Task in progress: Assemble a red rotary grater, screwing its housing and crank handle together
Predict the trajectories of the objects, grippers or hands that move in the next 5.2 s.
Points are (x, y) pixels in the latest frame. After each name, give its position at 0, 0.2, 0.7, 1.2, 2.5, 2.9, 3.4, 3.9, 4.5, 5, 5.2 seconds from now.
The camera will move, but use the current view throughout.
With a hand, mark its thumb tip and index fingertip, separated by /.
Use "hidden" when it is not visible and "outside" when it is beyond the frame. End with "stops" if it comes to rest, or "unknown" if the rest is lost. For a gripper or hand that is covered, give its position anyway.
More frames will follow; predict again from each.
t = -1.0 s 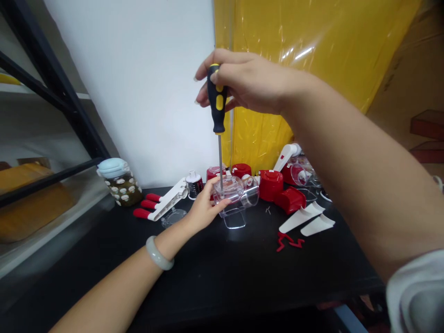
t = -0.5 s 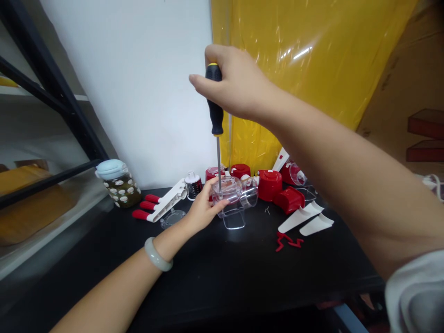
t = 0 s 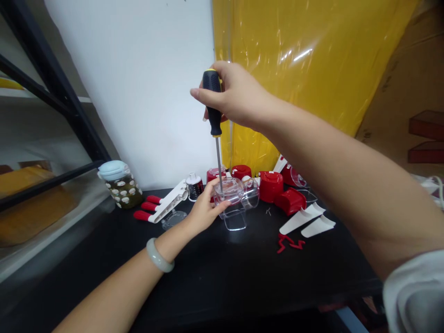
black and yellow screwdriver: (216, 130) (219, 119) (269, 107) hidden (304, 186) (298, 182) (293, 183) (292, 183) stops
small metal screw: hidden hidden hidden hidden hidden (227, 214) (227, 209) (228, 209) (227, 209) (222, 206) (221, 205)
left hand: (230, 201)/(223, 180) (230, 200)/(224, 179) (208, 200)/(206, 169) (159, 248)/(158, 250) (218, 212)/(220, 213) (225, 208)/(221, 207) (224, 209)/(220, 207) (223, 209)/(220, 207) (225, 210)/(221, 207) (221, 207)/(216, 203) (221, 206)/(214, 202)
right hand: (185, 100)/(210, 89) (196, 74)/(213, 72) outside unknown

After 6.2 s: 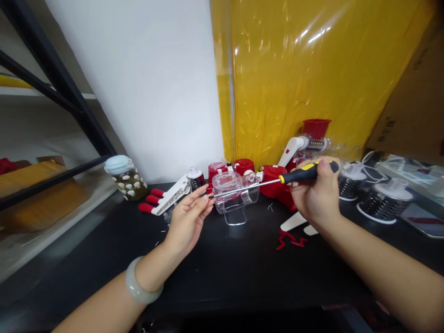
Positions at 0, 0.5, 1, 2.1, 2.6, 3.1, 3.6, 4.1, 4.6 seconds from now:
black and yellow screwdriver: (280, 179) (281, 177) (282, 177) (280, 178) (281, 177) (311, 122) (259, 102) (253, 100) (246, 103)
clear plastic grater housing: (234, 192) (234, 192) (234, 192) (234, 192) (234, 192) (234, 192) (231, 199) (238, 202) (239, 203)
small metal screw: (210, 196) (211, 193) (213, 196) (210, 194) (212, 193) (224, 160) (220, 169) (224, 183) (223, 192)
left hand: (209, 198)/(205, 188) (211, 198)/(207, 191) (212, 199)/(209, 196) (209, 196)/(202, 183) (204, 192)/(206, 187) (215, 199)/(205, 187) (231, 223)/(216, 193) (239, 229)/(234, 203) (238, 228)/(233, 205)
right hand: (326, 160)/(321, 165) (324, 156)/(321, 162) (325, 155)/(323, 161) (321, 158)/(321, 165) (321, 156)/(320, 164) (377, 77)/(375, 93) (274, 43)/(284, 51) (269, 33)/(263, 44) (244, 32)/(258, 34)

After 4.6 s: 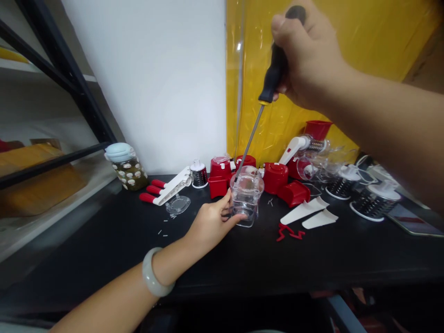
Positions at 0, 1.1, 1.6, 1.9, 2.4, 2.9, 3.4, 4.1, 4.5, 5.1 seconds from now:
black and yellow screwdriver: (266, 96) (252, 107) (251, 106) (248, 107) (242, 110) (243, 109) (239, 107) (233, 110) (241, 109) (281, 112)
clear plastic grater housing: (246, 195) (246, 195) (246, 196) (245, 195) (245, 195) (247, 196) (247, 196) (247, 196) (247, 197) (230, 196)
left hand: (244, 218)/(239, 197) (244, 218)/(239, 196) (244, 218)/(239, 195) (244, 218)/(239, 196) (244, 218)/(240, 196) (245, 218)/(240, 198) (244, 218)/(241, 199) (242, 218)/(240, 198) (242, 217)/(241, 199) (207, 194)/(215, 185)
right hand: (276, 25)/(288, 29) (247, 41)/(262, 42) (244, 39)/(259, 39) (238, 45)/(255, 42) (247, 50)/(231, 54) (221, 34)/(234, 62) (208, 41)/(229, 56) (217, 43)/(208, 44) (228, 43)/(216, 38) (324, 38)/(311, 54)

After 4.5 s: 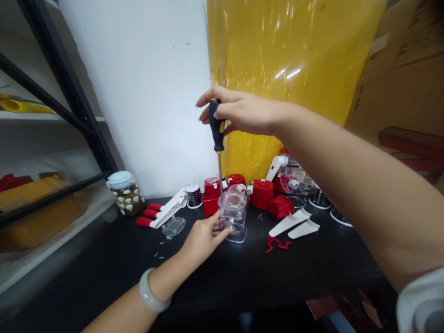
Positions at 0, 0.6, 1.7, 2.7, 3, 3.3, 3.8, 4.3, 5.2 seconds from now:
black and yellow screwdriver: (219, 148) (243, 150) (244, 193) (252, 193) (252, 192) (251, 192) (250, 196) stops
clear plastic grater housing: (234, 212) (220, 212) (188, 199) (193, 202) stops
left hand: (231, 231)/(230, 214) (201, 212)/(208, 204) (177, 195)/(180, 189) (182, 200)/(188, 191) (182, 200)/(188, 191) (182, 199)/(188, 190) stops
right hand: (206, 114)/(200, 110) (257, 115)/(255, 118) (267, 190)/(267, 188) (279, 182)/(278, 182) (279, 180)/(280, 186) (282, 179)/(276, 184) (276, 185)/(278, 196) (274, 189)/(277, 194) (275, 185)/(274, 196)

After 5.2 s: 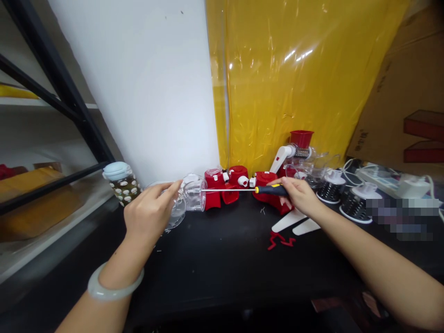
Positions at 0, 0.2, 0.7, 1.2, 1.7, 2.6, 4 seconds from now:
black and yellow screwdriver: (251, 190) (249, 187) (252, 187) (253, 187) (253, 190) (253, 190) (249, 204)
clear plastic grater housing: (188, 195) (185, 194) (188, 196) (189, 196) (188, 196) (188, 196) (182, 185)
left hand: (173, 192)/(181, 181) (169, 191)/(177, 180) (173, 192)/(180, 181) (175, 193)/(183, 183) (174, 192)/(182, 182) (174, 192)/(182, 181) (160, 184)/(163, 175)
right hand: (280, 179)/(278, 190) (280, 187)/(278, 178) (284, 176)/(278, 178) (283, 176)/(287, 187) (282, 179)/(291, 195) (282, 178)/(290, 195) (275, 181)/(279, 197)

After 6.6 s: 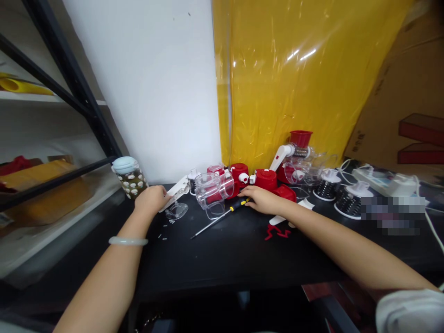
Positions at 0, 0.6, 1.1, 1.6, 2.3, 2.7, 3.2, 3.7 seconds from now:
white crank handle with red grip: (171, 199) (176, 194) (173, 193) (178, 168) (244, 205) (237, 199) stops
small red plastic clip: (268, 234) (268, 234) (268, 234) (268, 234) (255, 214) (248, 203) stops
left hand: (172, 197)/(166, 197) (174, 198)/(169, 195) (169, 195)/(165, 195) (178, 167)/(184, 168) (250, 214)/(240, 209) (245, 209)/(237, 195) (243, 207)/(235, 191) (240, 206)/(233, 190)
right hand: (246, 204)/(237, 197) (259, 186)/(252, 186) (265, 202)/(261, 206) (272, 232)/(264, 225) (257, 215)/(252, 213) (245, 207)/(244, 204) (246, 205)/(246, 202) (251, 198)/(246, 199)

